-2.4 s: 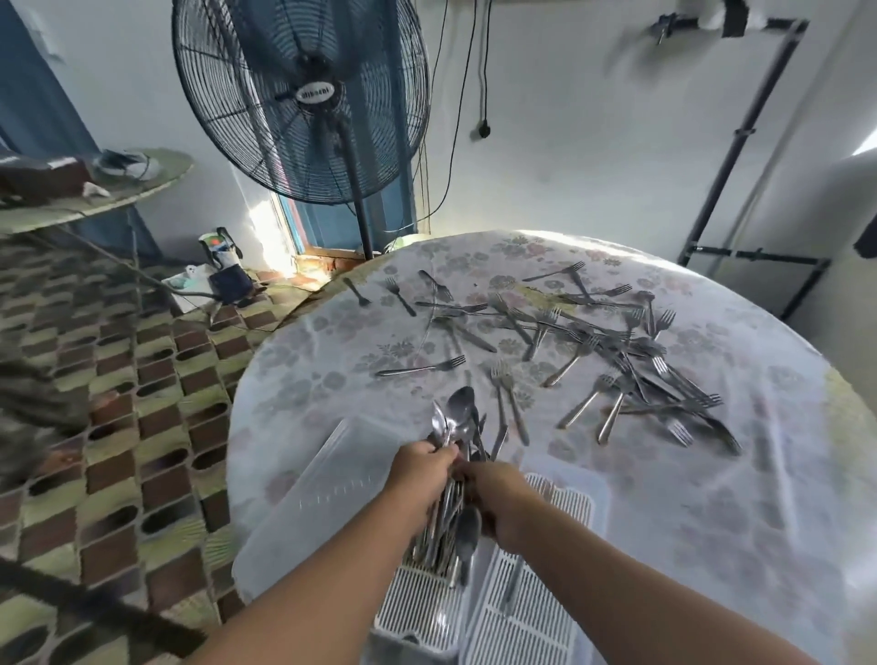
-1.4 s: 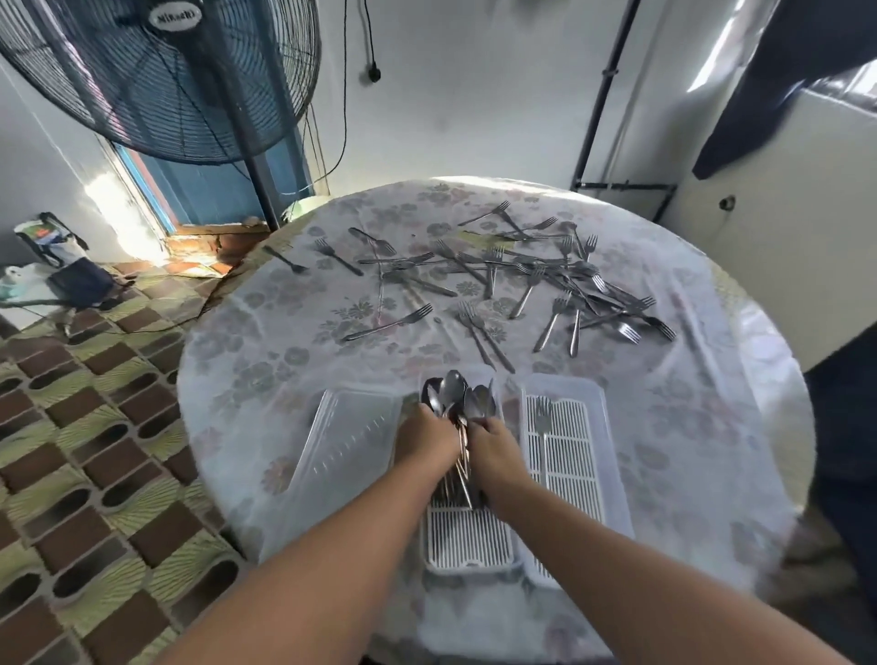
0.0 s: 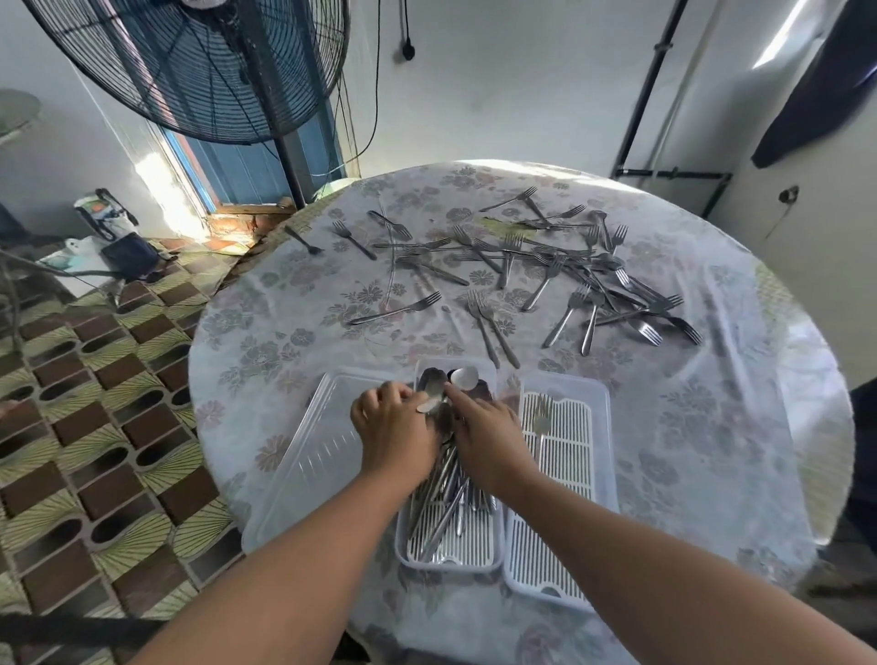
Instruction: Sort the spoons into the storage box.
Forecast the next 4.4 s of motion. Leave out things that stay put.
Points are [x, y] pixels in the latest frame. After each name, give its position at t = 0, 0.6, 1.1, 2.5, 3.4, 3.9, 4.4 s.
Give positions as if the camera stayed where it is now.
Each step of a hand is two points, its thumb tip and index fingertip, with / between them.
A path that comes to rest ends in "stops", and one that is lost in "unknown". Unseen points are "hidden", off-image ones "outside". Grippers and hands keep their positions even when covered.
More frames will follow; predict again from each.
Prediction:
bunch of metal spoons: [447, 459] [452, 462] [456, 451] [440, 431] [457, 458] [451, 447] [457, 442]
left hand: [425, 416]/[433, 399] [476, 458]/[472, 431] [469, 441]/[455, 421] [540, 456]/[526, 431] [462, 413]/[451, 404] [438, 442]/[430, 394] [456, 438]/[446, 391]
right hand: [458, 420]/[444, 386] [484, 414]/[494, 396] [501, 369]/[494, 367] [545, 418]/[548, 396] [482, 396]/[486, 382] [466, 410]/[474, 398] [459, 401]/[482, 383]

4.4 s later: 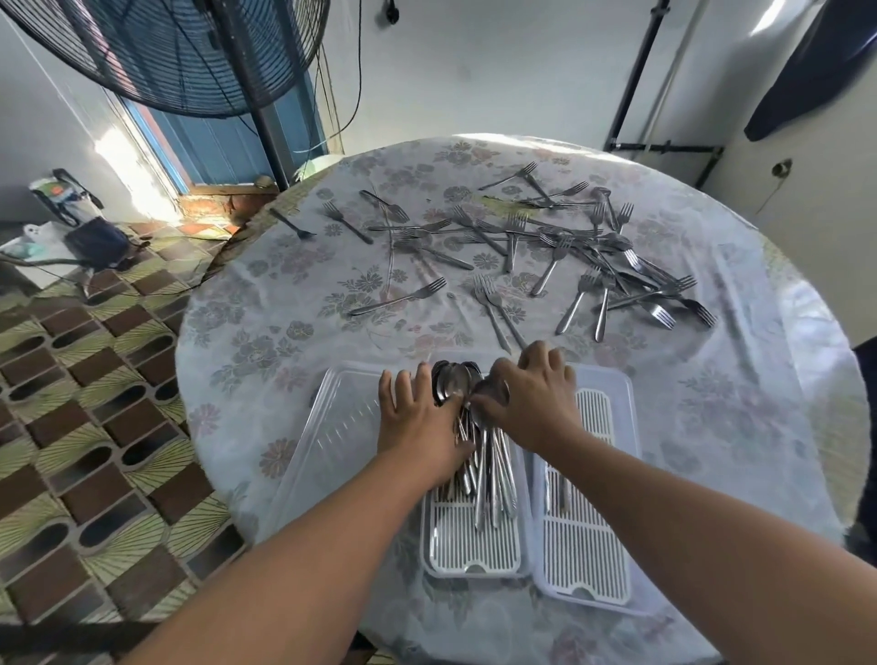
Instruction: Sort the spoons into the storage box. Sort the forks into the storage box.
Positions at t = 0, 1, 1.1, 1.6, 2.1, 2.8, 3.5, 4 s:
bunch of metal spoons: [473, 439] [478, 435] [478, 437] [480, 442] [460, 417] stops
metal fork: [603, 308] [603, 308] [603, 308] [603, 308] [603, 308] [603, 308] [614, 290] [623, 290]
metal fork: [648, 304] [648, 304] [648, 304] [648, 304] [648, 304] [648, 304] [648, 304] [664, 289]
left hand: [475, 436]/[460, 385] [487, 419]/[474, 391] [484, 413]/[469, 393] [500, 376]/[489, 367] [617, 348]/[608, 361] [626, 321]/[620, 329] [606, 313]/[606, 302] [631, 303]/[610, 298]
right hand: [476, 396]/[498, 376] [481, 404]/[492, 369] [482, 405]/[496, 374] [510, 379]/[527, 357] [623, 342]/[623, 345] [650, 319]/[646, 324] [660, 327]/[663, 310] [690, 284]/[688, 296]

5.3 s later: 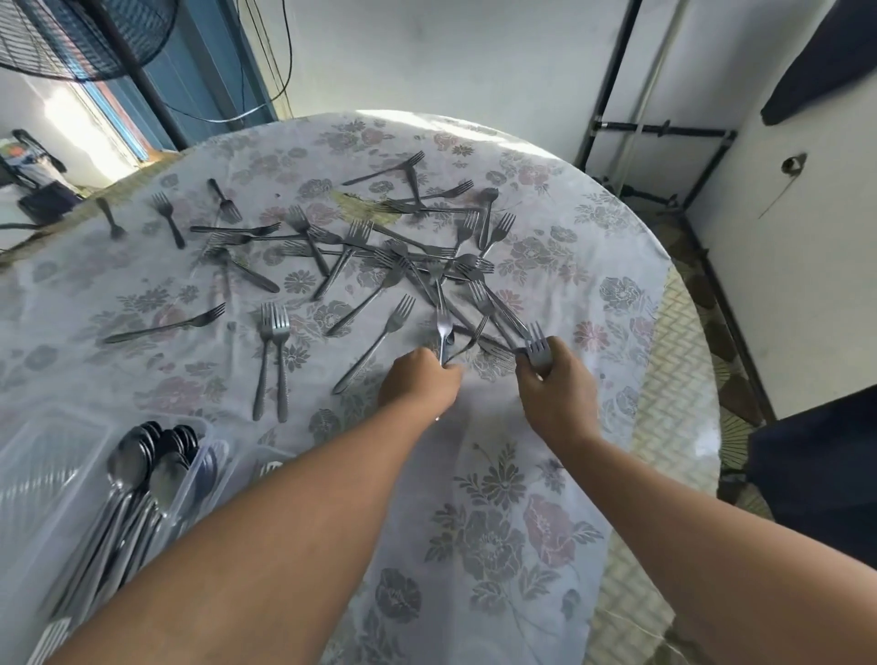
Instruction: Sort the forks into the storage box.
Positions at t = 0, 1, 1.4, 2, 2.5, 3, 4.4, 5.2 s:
metal fork: [443, 343] [253, 409] [248, 519] [252, 537] [235, 565] hidden hidden hidden
metal fork: [540, 359] [304, 452] [271, 505] [254, 548] [257, 569] [253, 579] [277, 564] [269, 602]
metal fork: [526, 357] [346, 450] [297, 499] [267, 543] hidden hidden hidden hidden
left hand: [450, 366]/[438, 382] [233, 446]/[255, 458] [226, 535]/[240, 552] [216, 543]/[232, 506] [226, 600]/[246, 538] [207, 572]/[230, 538] [211, 565]/[256, 515] [234, 553]/[252, 501]
right hand: [525, 357]/[541, 373] [317, 403]/[310, 415] [277, 501]/[272, 523] [283, 514]/[261, 551] [273, 532]/[295, 488] [280, 529]/[270, 527] [253, 536]/[280, 508] [230, 537]/[254, 493]

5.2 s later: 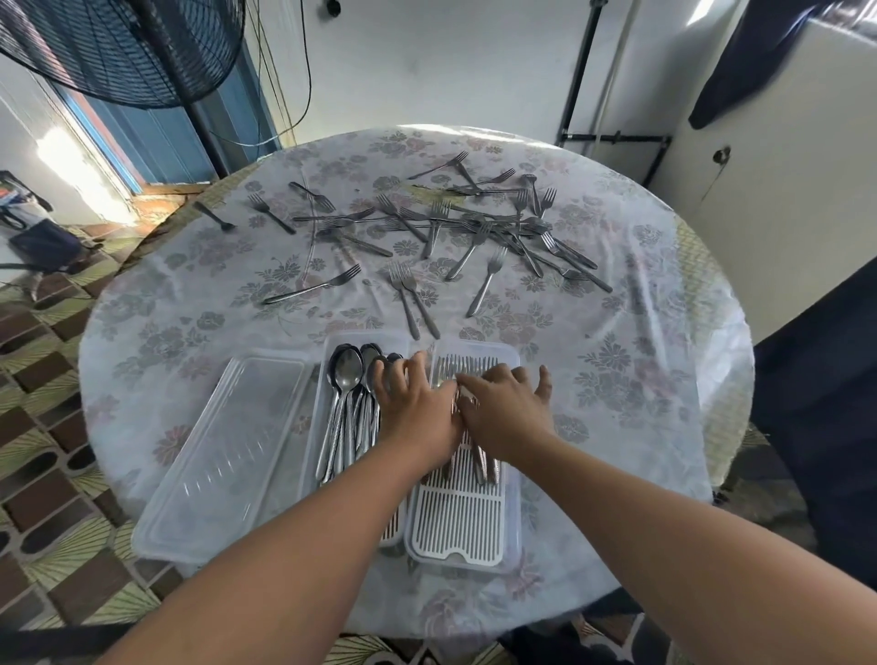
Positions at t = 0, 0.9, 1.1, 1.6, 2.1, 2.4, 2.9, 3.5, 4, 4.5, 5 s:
metal fork: [482, 446] [490, 426] [490, 426] hidden hidden hidden hidden hidden hidden hidden hidden
metal fork: [406, 302] [406, 302] [406, 302] [399, 293] [426, 306] [404, 279] [344, 281] [383, 253] [387, 280] [367, 272] [383, 252]
metal fork: [422, 304] [422, 304] [422, 304] [417, 316] [483, 284] [472, 288] [434, 282] [449, 256] [449, 263] [436, 277] [434, 268]
metal fork: [485, 285] [485, 285] [485, 285] [485, 285] [494, 279] [479, 285] [440, 286] [465, 269] [469, 276] [455, 288] [456, 302]
metal fork: [312, 288] [312, 288] [312, 288] [312, 288] [312, 288] [312, 288] [325, 286] [362, 251] [371, 271] [349, 264] [366, 242]
metal fork: [465, 256] [465, 256] [465, 256] [465, 256] [465, 256] [465, 256] [465, 256] [472, 250] [469, 267] [438, 275] [443, 279]
metal fork: [358, 243] [358, 243] [358, 243] [358, 243] [358, 243] [358, 243] [358, 243] [351, 241] [356, 263] [352, 268] [383, 247]
left hand: [460, 407]/[455, 378] [421, 297]/[420, 306] [399, 300]/[400, 304] [396, 297]/[396, 298] [422, 313]/[413, 307] [397, 283]/[390, 282] [313, 280]/[319, 282] [368, 248]/[364, 242] [377, 268]/[372, 267] [356, 272]/[346, 275] [369, 250]/[371, 249]
right hand: [460, 392]/[456, 371] [451, 301]/[453, 295] [435, 303]/[443, 298] [429, 315]/[426, 324] [478, 290]/[489, 294] [482, 297]/[489, 296] [433, 290]/[451, 300] [440, 261]/[456, 265] [453, 279]/[459, 275] [433, 287]/[445, 294] [436, 286]/[433, 286]

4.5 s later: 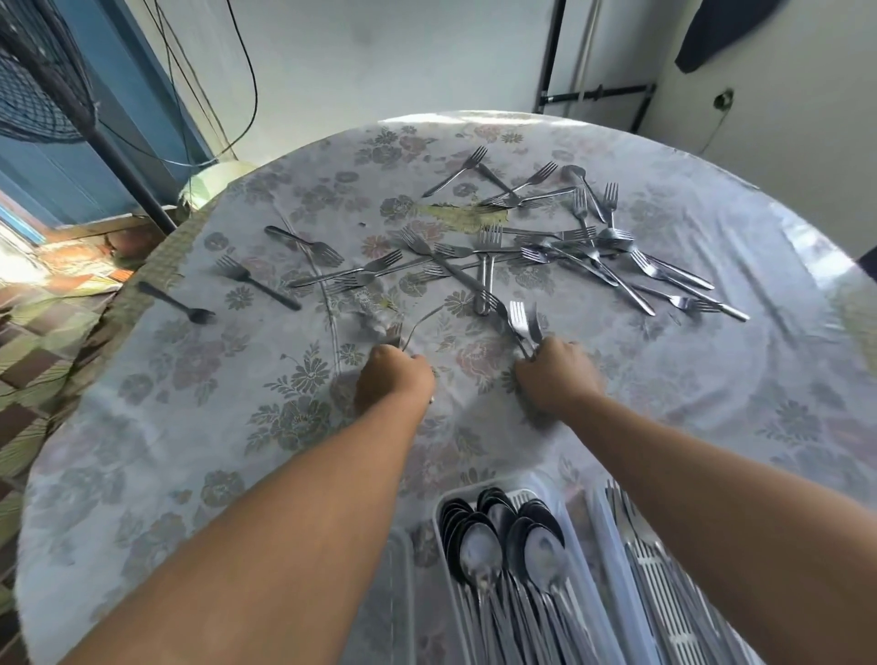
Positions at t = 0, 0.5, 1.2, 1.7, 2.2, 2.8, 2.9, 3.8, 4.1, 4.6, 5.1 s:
metal fork: [408, 340] [451, 331] [683, 522] [671, 596] [650, 588] [701, 632] [715, 633] [720, 618] hidden hidden hidden
metal fork: [525, 347] [555, 356] [747, 553] [694, 600] [680, 589] [744, 654] [751, 652] [768, 652] hidden hidden hidden
metal fork: [539, 347] [575, 387] [734, 567] [698, 605] [669, 579] hidden hidden hidden hidden hidden hidden
metal fork: [397, 347] [444, 334] [688, 526] [674, 599] [652, 585] [696, 642] [696, 640] [695, 624] hidden hidden hidden
metal fork: [515, 336] [553, 360] [699, 511] [670, 566] [656, 558] hidden hidden hidden hidden hidden hidden
metal fork: [389, 340] [447, 319] [631, 467] [617, 524] [599, 521] hidden hidden hidden hidden hidden hidden
left hand: [410, 357]/[394, 362] [452, 347]/[445, 337] [683, 531]/[724, 536] [676, 589]/[685, 621] [673, 593]/[665, 613] [717, 609]/[712, 633] [707, 598]/[688, 611] [699, 571]/[690, 595] [713, 564]/[691, 560] [667, 575]/[644, 536] [677, 590]/[667, 534]
right hand: [525, 361]/[539, 366] [555, 377]/[557, 382] [718, 574]/[698, 575] [696, 604]/[671, 597] [688, 584]/[655, 535] [702, 569]/[678, 593] [708, 562]/[686, 593] [719, 542]/[707, 579] [723, 542]/[721, 472] [692, 546]/[695, 479] [685, 550]/[663, 523]

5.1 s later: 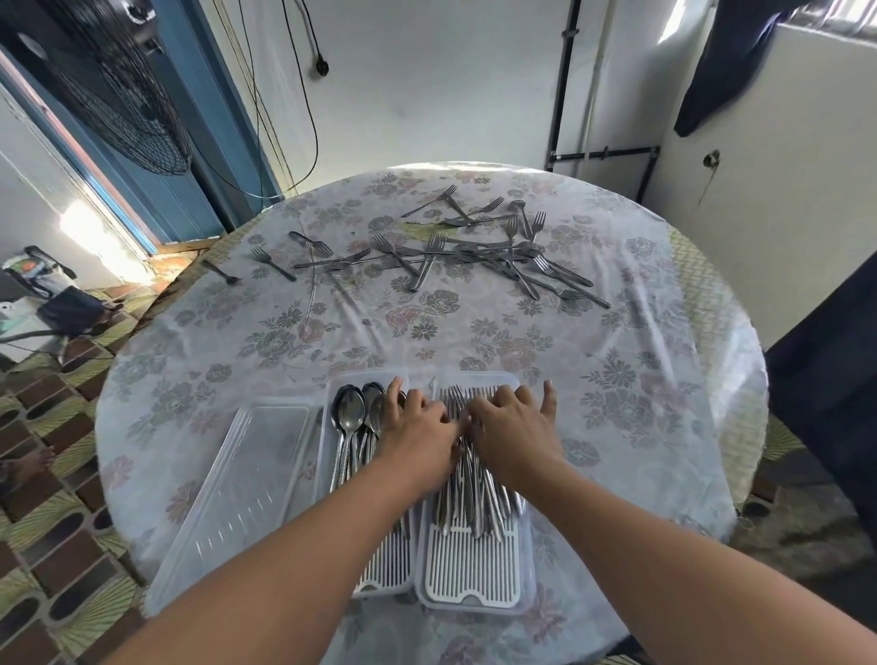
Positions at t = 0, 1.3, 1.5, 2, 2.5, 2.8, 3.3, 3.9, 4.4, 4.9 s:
metal fork: [550, 285] [550, 285] [550, 285] [550, 285] [550, 285] [550, 285] [550, 285] [550, 285] [550, 285] [527, 272]
left hand: [464, 440]/[473, 413] [472, 442]/[460, 392] [478, 444]/[456, 405] [468, 444]/[460, 392] [475, 404]/[470, 383] [482, 366]/[478, 361] [511, 346]/[508, 349] [571, 304]/[567, 309] [592, 290]/[589, 296] [561, 293]/[565, 284]
right hand: [473, 416]/[472, 406] [471, 429]/[477, 414] [477, 433]/[475, 396] [473, 431]/[480, 418] [483, 394]/[478, 379] [496, 369]/[494, 363] [529, 347]/[526, 351] [583, 300]/[581, 306] [603, 281]/[600, 282] [583, 282]/[581, 279]

